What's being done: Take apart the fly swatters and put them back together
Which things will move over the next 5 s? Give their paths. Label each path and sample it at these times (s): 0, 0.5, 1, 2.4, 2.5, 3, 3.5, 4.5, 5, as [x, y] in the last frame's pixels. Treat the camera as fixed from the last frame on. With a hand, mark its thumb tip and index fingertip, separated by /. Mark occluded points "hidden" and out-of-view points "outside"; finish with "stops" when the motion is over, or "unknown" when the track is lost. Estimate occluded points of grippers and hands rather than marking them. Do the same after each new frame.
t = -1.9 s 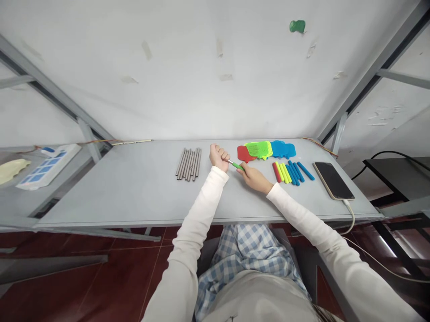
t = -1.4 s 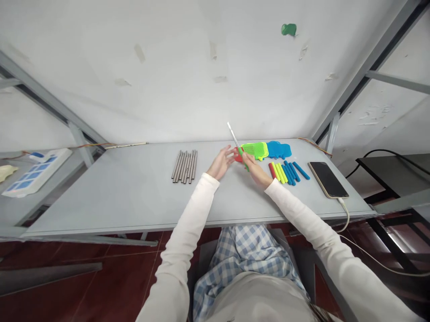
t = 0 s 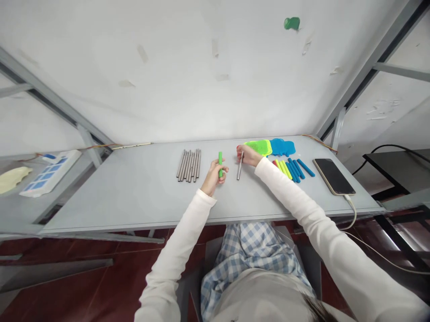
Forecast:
green swatter handle: [220, 165] [227, 163] [265, 158] [272, 166] [272, 166] [272, 166] [272, 166] [258, 166] [249, 158]
metal telescopic rod: [240, 166] [204, 164] [204, 164] [204, 164] [204, 164] [214, 157] [224, 150] [232, 157] [226, 150]
left hand: [225, 166]/[225, 161] [229, 170]/[224, 158] [230, 170]/[231, 159] [230, 160]/[231, 153] [230, 160]/[232, 154] [213, 159]/[206, 155] [227, 158]/[229, 152] [226, 152]/[228, 149] [217, 150]/[218, 149]
right hand: [235, 145]/[240, 148] [228, 158]/[228, 155] [261, 160]/[261, 156] [242, 169]/[238, 168] [242, 169]/[239, 168] [242, 169]/[239, 169] [243, 169]/[239, 169] [258, 174]/[258, 164] [256, 161]/[254, 159]

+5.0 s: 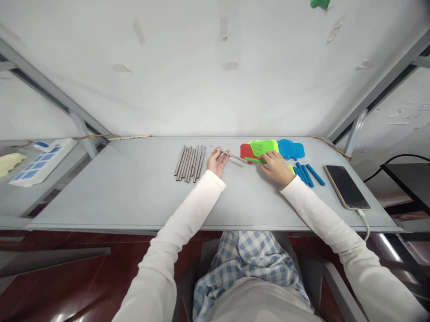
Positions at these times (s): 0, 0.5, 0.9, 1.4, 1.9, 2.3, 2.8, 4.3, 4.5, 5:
green swatter handle: [254, 160] [255, 157] [255, 157] [253, 157] [250, 161] [238, 164] [235, 175] hidden hidden hidden
metal telescopic rod: [230, 155] [227, 152] [227, 153] [228, 152] [226, 153] [226, 149] [239, 151] [250, 157] stops
green swatter head: [263, 147] [263, 147] [263, 147] [263, 147] [263, 147] [263, 147] [269, 145] [280, 141] stops
left hand: [219, 149]/[220, 148] [216, 148]/[216, 149] [217, 148]/[216, 149] [223, 148]/[221, 151] [241, 155]/[240, 156] [235, 150]/[235, 158] [244, 156]/[240, 164] [242, 164]/[243, 161] stops
right hand: [261, 163]/[259, 161] [263, 159]/[260, 156] [264, 159]/[261, 156] [261, 159]/[258, 157] [256, 163]/[253, 160] [260, 162]/[263, 149] [273, 152]/[271, 148] [270, 151]/[274, 149] stops

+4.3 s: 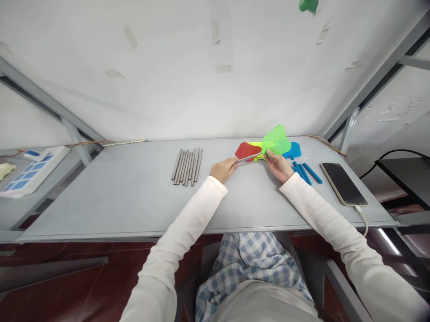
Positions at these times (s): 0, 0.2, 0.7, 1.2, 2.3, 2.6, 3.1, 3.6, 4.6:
metal telescopic rod: [247, 158] [247, 158] [248, 158] [247, 159] [242, 162] [241, 162] [240, 163] [235, 158] [157, 164]
green swatter head: [276, 141] [276, 141] [274, 143] [275, 142] [268, 153] [267, 153] [265, 154] [262, 146] [163, 148]
left hand: [240, 165]/[241, 162] [240, 165]/[241, 162] [239, 165]/[239, 161] [238, 164]/[238, 162] [233, 166]/[231, 165] [233, 166]/[232, 165] [234, 166]/[232, 165] [232, 162]/[227, 161] [158, 171]/[152, 168]
right hand: [267, 151]/[271, 149] [267, 151]/[271, 149] [266, 152]/[270, 150] [265, 153]/[266, 151] [271, 148]/[271, 146] [269, 149]/[270, 147] [268, 151]/[269, 147] [275, 145]/[272, 143] [268, 155]/[262, 156]

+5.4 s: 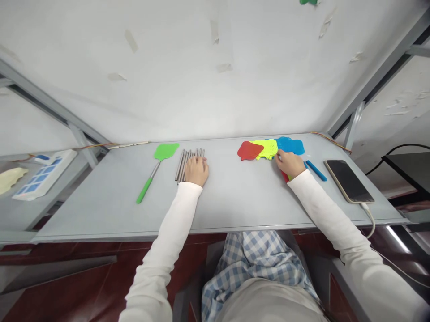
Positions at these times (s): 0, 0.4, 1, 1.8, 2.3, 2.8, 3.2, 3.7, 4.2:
metal telescopic rod: [202, 156] [205, 158] [234, 151] [231, 157] [233, 159] [229, 151] [236, 143] [247, 158] [237, 154]
red swatter handle: [285, 176] [261, 170] [260, 166] [258, 160] [259, 162] [250, 168] [230, 175] [215, 163] [204, 154]
red swatter head: [249, 150] [249, 150] [249, 150] [249, 150] [249, 150] [249, 150] [246, 149] [249, 149] [269, 145]
left hand: [203, 164]/[204, 161] [212, 168]/[211, 162] [227, 160]/[230, 155] [238, 157]/[234, 156] [245, 161]/[241, 159] [243, 158]/[243, 159] [238, 153]/[240, 160] [237, 161]/[239, 157] [226, 156]/[228, 153]
right hand: [276, 155]/[278, 157] [256, 172]/[253, 165] [251, 175]/[251, 173] [261, 161]/[258, 162] [258, 163]/[256, 162] [260, 150]/[255, 154] [242, 154]/[252, 143] [247, 152]/[258, 141] [273, 147]/[278, 147]

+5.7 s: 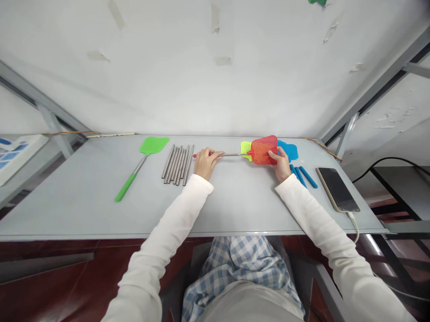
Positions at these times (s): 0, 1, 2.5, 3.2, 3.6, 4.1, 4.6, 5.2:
metal telescopic rod: [232, 155] [231, 155] [235, 165] [228, 160] [141, 157] [150, 163] stops
red swatter handle: [196, 156] [194, 159] [193, 170] [189, 170] [159, 183] [126, 197] [133, 189] [133, 189]
red swatter head: [263, 149] [263, 150] [262, 161] [259, 152] [150, 127] [163, 146] stops
metal telescopic rod: [189, 165] [189, 165] [189, 165] [189, 165] [189, 165] [189, 165] [189, 165] [209, 157]
left hand: [222, 157]/[223, 153] [222, 159]/[225, 154] [230, 167]/[227, 167] [225, 163]/[221, 160] [146, 160]/[144, 161] [150, 169]/[146, 169] [191, 165]/[186, 161] [207, 161]/[207, 156]
right hand: [269, 151]/[273, 152] [268, 153]/[268, 146] [259, 164]/[259, 163] [263, 157]/[266, 149] [267, 157]/[264, 157] [265, 162]/[259, 164] [271, 160]/[266, 162] [272, 161]/[266, 162]

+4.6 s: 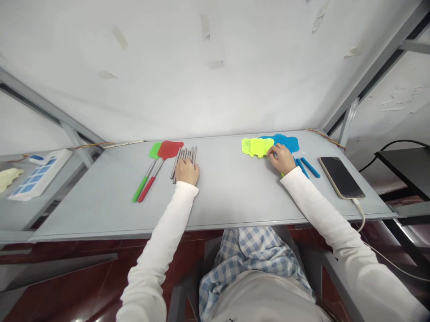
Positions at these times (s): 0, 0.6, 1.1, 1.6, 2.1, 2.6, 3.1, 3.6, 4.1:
metal telescopic rod: [195, 156] [210, 155] [223, 152] [223, 154] [221, 154] [221, 156] [209, 145] [202, 125] [235, 160]
yellow swatter handle: hidden [277, 172] [255, 166] [260, 164] [258, 162] [253, 165] [236, 171] [219, 165] [205, 160]
left hand: [196, 164]/[192, 162] [211, 160]/[210, 156] [222, 160]/[221, 158] [227, 155]/[223, 155] [226, 155]/[222, 154] [240, 161]/[237, 159] [225, 149]/[229, 156] [213, 143]/[218, 143] [233, 163]/[238, 160]
right hand: [272, 154]/[267, 156] [272, 155]/[267, 156] [253, 170]/[251, 164] [257, 165]/[256, 164] [254, 163]/[253, 161] [248, 165]/[248, 164] [258, 156]/[259, 148] [264, 161]/[263, 149] [272, 147]/[270, 145]

